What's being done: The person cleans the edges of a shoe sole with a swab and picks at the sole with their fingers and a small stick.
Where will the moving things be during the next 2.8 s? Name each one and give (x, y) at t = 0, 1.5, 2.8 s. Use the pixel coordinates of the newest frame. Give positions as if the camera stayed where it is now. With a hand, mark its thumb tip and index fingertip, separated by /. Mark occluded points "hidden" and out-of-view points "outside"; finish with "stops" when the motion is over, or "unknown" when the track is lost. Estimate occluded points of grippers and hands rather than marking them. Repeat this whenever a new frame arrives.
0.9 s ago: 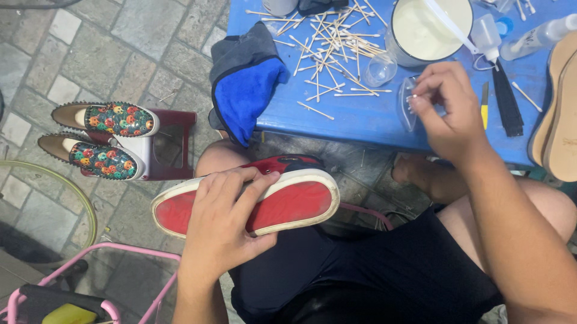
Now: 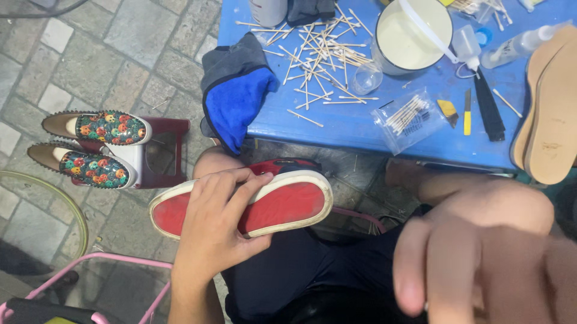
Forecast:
left hand: (266, 236)/(266, 175) (264, 230)/(264, 173) (278, 228)/(276, 165)
right hand: outside/(557, 319) (360, 76)/(364, 65) (353, 184)/(344, 173)

